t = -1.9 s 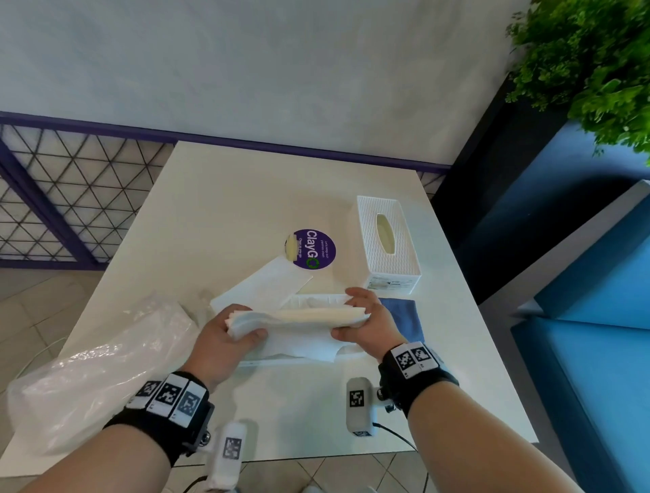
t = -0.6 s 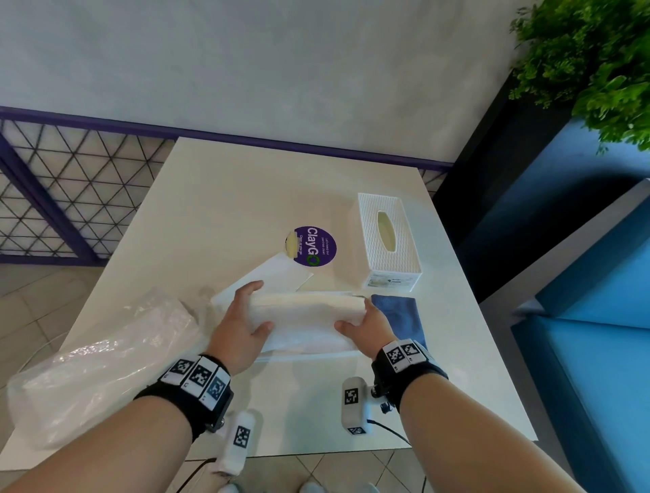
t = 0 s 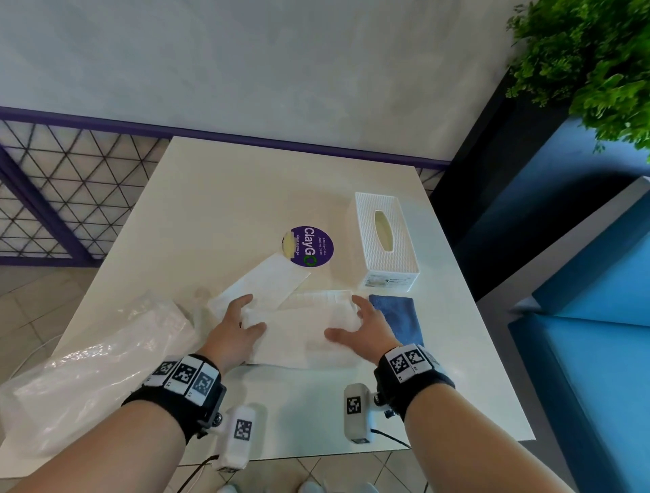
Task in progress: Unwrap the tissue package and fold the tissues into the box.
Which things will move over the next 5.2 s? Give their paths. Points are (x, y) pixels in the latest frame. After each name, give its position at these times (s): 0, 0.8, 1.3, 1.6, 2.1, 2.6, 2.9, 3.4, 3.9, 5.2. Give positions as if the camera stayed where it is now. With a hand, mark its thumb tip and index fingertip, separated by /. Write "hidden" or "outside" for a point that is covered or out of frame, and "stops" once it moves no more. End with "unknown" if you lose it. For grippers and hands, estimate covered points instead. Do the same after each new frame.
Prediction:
stack of white tissues: (302, 335) (303, 331) (303, 329) (296, 313) (302, 316) (326, 316) (333, 319) (344, 329) (335, 344) (301, 320)
single white tissue sheet: (260, 285) (260, 285) (260, 285) (260, 285) (260, 285) (263, 289) (266, 285) (296, 282) (332, 327) hidden
left hand: (263, 323)/(250, 295) (283, 331)/(262, 312) (274, 329)/(267, 313) (266, 324)/(253, 302) (265, 341)/(256, 301) (239, 306)/(224, 290) (230, 280)/(236, 279) (277, 241)/(274, 233) (285, 297)/(298, 299) (263, 335)/(259, 302)
right hand: (326, 332)/(353, 294) (352, 351)/(347, 299) (323, 325)/(364, 289) (334, 327)/(339, 301) (340, 340)/(339, 308) (359, 320)/(365, 306) (363, 328)/(367, 315) (369, 333)/(368, 314) (377, 339)/(366, 325) (340, 338)/(342, 294)

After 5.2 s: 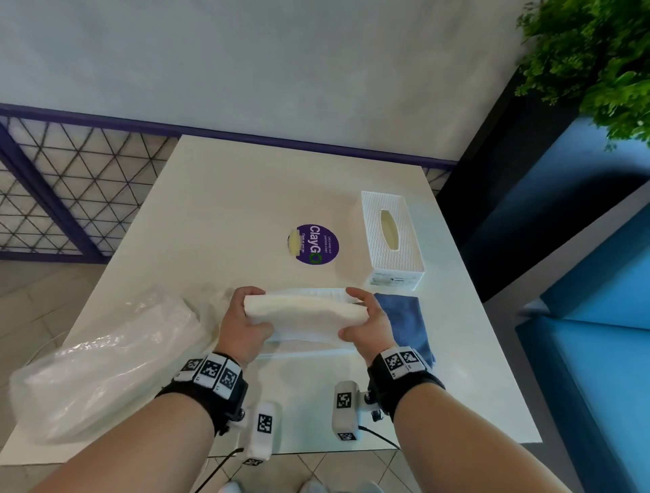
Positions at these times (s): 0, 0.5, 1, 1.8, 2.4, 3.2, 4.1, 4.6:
stack of white tissues: (306, 314) (299, 299) (296, 317) (292, 328) stops
stack of white tissues: hidden hidden hidden hidden (128, 339) (217, 244) (302, 304) (302, 309)
clear plastic tissue wrapper: (108, 363) (108, 363) (108, 363) (142, 347) (138, 351) (110, 341) stops
left hand: (268, 330)/(264, 297) (257, 301)/(245, 285) (266, 332)/(279, 320) (138, 408)/(101, 316) (135, 406)/(96, 320) (209, 316)/(200, 278) (264, 312)/(253, 291) (262, 306)/(248, 295)
right hand: (345, 335)/(347, 291) (339, 294)/(344, 286) (325, 322)/(325, 308) (178, 314)/(192, 315) (163, 316)/(182, 320) (266, 220)/(267, 212) (342, 316)/(344, 289) (341, 306)/(353, 286)

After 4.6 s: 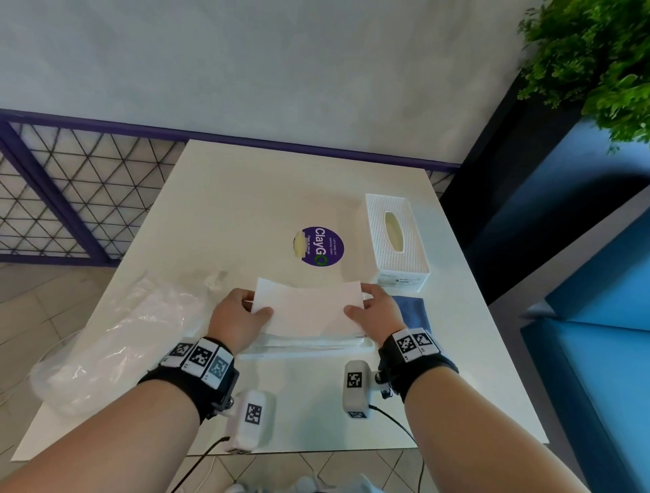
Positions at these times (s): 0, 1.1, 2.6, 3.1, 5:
stack of white tissues: (309, 309) (307, 323) (307, 323) (307, 323) hidden
stack of white tissues: (120, 346) (146, 334) (292, 255) (309, 299) (306, 309)
clear plastic tissue wrapper: (120, 344) (144, 342) (124, 341) stops
white slotted tissue box lid: (396, 242) (396, 242) (396, 242) (396, 242) (393, 226)
left hand: (270, 307)/(256, 296) (154, 394)/(106, 323) (186, 261)/(259, 270) (279, 304)/(264, 282) (234, 362)/(234, 359)
right hand: (346, 307)/(358, 287) (176, 303)/(186, 289) (334, 234)/(338, 231) (342, 308)/(350, 287) (363, 249)/(374, 235)

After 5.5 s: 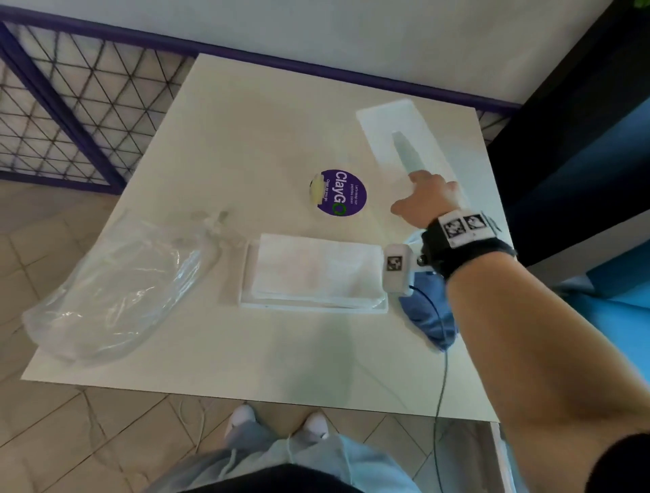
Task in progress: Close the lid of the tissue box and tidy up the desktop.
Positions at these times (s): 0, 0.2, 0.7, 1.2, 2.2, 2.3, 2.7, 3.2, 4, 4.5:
stack of white tissues: (319, 269) (319, 269) (319, 269) (319, 269) (319, 269) (319, 269) (319, 269) (296, 257) (322, 246) (334, 191)
white slotted tissue box lid: (382, 211) (361, 227) (305, 270) (314, 271) (320, 270) (318, 267) (306, 265) (306, 265) (317, 267) (330, 209)

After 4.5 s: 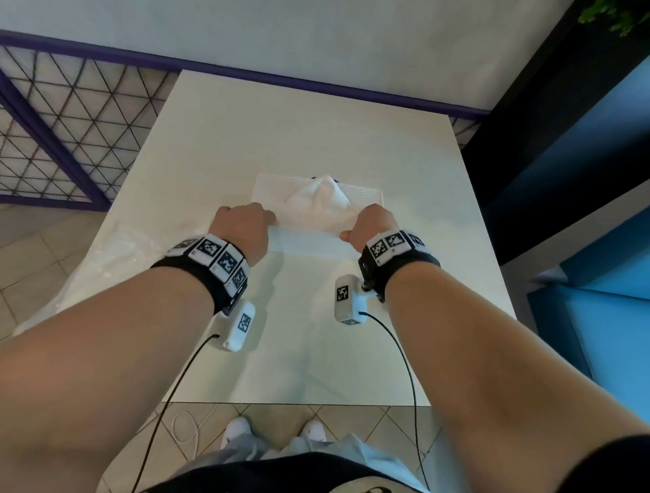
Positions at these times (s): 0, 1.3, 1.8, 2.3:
clear plastic tissue wrapper: (107, 266) (107, 274) (297, 255) (340, 280)
left hand: (259, 226)/(276, 218) (119, 235)/(117, 236) (258, 247)/(275, 238) (304, 243)/(313, 237)
right hand: (341, 234)/(364, 233) (168, 255)/(193, 245) (345, 250)/(340, 228) (374, 274)/(360, 267)

